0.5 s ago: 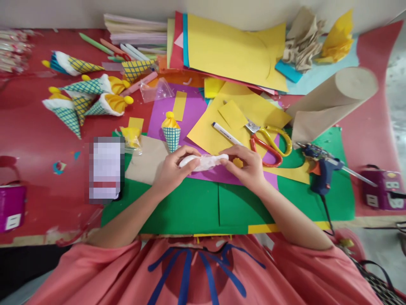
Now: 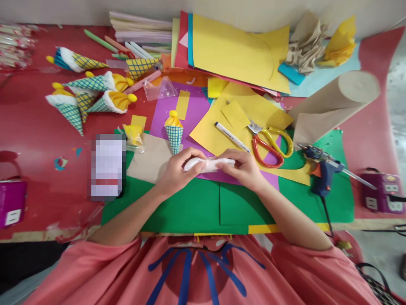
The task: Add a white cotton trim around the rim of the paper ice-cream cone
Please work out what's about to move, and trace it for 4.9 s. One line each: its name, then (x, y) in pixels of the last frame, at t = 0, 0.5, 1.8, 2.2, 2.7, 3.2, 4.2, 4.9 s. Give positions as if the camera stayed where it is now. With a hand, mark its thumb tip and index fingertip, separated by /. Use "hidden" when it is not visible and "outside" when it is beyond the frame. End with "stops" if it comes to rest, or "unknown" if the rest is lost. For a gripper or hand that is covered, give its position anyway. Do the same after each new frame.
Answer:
small clear plastic bag of white cotton: (200, 165) hidden (202, 161) (201, 159) (203, 161) (209, 161) (138, 115) (160, 115)
piece of white cotton trim: (225, 162) (234, 156) hidden hidden hidden (228, 180) hidden (213, 169)
right hand: (217, 163)/(216, 164) (232, 149)/(225, 154) (215, 166)/(205, 159) (218, 167)/(204, 160) (219, 161)/(207, 158) (215, 167)/(201, 165) (240, 142)/(237, 163) (219, 161)/(202, 154)

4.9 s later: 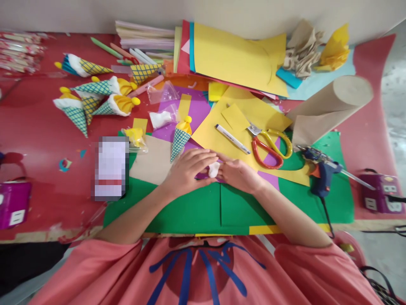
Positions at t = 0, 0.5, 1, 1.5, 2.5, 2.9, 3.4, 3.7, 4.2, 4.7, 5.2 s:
piece of white cotton trim: (214, 169) (210, 170) (211, 167) (210, 168) (215, 165) (215, 167) (213, 170) (215, 169) (212, 170) (212, 160) (213, 156)
left hand: (215, 178)/(219, 159) (210, 170)/(212, 167) (211, 174)/(211, 159) (209, 169)/(208, 163) (209, 174)/(211, 155) (206, 168)/(208, 163) (209, 173)/(215, 164) (207, 171)/(209, 161) (207, 171)/(211, 165) (202, 162)/(207, 147) (206, 165)/(208, 147)
right hand: (220, 162)/(203, 155) (207, 179)/(204, 161) (212, 171)/(212, 164) (210, 173)/(207, 161) (214, 167)/(212, 164) (211, 174)/(209, 163) (217, 169)/(211, 165) (212, 173)/(209, 166) (210, 177)/(208, 163) (216, 163)/(216, 159) (216, 170)/(209, 158)

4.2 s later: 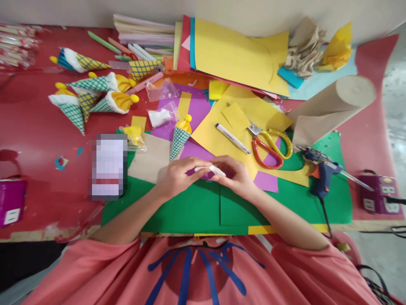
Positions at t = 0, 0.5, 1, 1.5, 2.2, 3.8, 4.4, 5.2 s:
piece of white cotton trim: (213, 169) (212, 160) (213, 156) (211, 166) (208, 168) (212, 163) (216, 167) (213, 168)
left hand: (207, 171)/(211, 165) (203, 162)/(207, 147) (206, 165)/(208, 146) (213, 175)/(213, 157) (208, 166)/(206, 168) (208, 166)/(217, 157) (202, 164)/(213, 147) (209, 172)/(211, 154)
right hand: (210, 177)/(208, 163) (216, 163)/(216, 158) (216, 170)/(209, 157) (212, 172)/(208, 154) (210, 174)/(206, 166) (214, 168)/(211, 160) (215, 173)/(214, 162) (213, 174)/(211, 164)

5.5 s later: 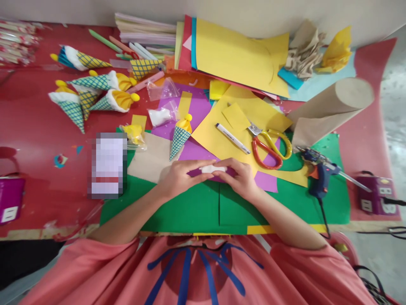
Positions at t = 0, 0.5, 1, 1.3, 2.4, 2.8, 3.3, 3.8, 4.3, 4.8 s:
left hand: (211, 176)/(216, 160) (209, 176)/(209, 146) (210, 171)/(212, 164) (209, 176)/(212, 156) (204, 176)/(214, 164) (201, 173)/(213, 170) (196, 171)/(211, 152) (207, 170)/(211, 165) (208, 175)/(217, 161) (209, 175)/(211, 159)
right hand: (215, 174)/(213, 165) (214, 170)/(212, 163) (211, 175)/(210, 161) (215, 169)/(214, 160) (215, 167)/(212, 168) (214, 170)/(209, 172) (214, 170)/(210, 171) (210, 176)/(208, 158) (213, 170)/(212, 167) (214, 171)/(212, 163)

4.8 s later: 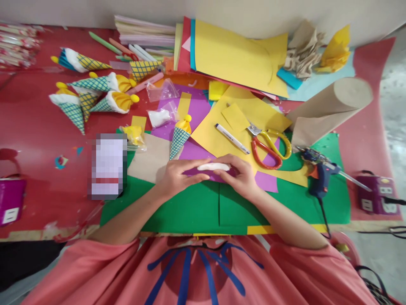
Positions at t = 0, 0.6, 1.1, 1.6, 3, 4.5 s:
piece of white cotton trim: (214, 167) (213, 169) (215, 167) (214, 170) (207, 167) (206, 170)

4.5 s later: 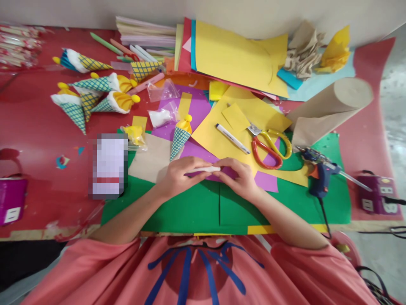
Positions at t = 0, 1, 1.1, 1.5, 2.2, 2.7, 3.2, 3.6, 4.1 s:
piece of white cotton trim: (206, 169) (206, 169) (207, 169) (209, 169) (211, 167) (215, 167) stops
left hand: (209, 173)/(211, 166) (209, 171)/(210, 167) (209, 172)/(210, 166) (208, 172)/(211, 166) (208, 172)/(209, 161) (205, 170)/(207, 164) (205, 169)/(208, 162) (205, 172)/(210, 157) (205, 174)/(209, 156)

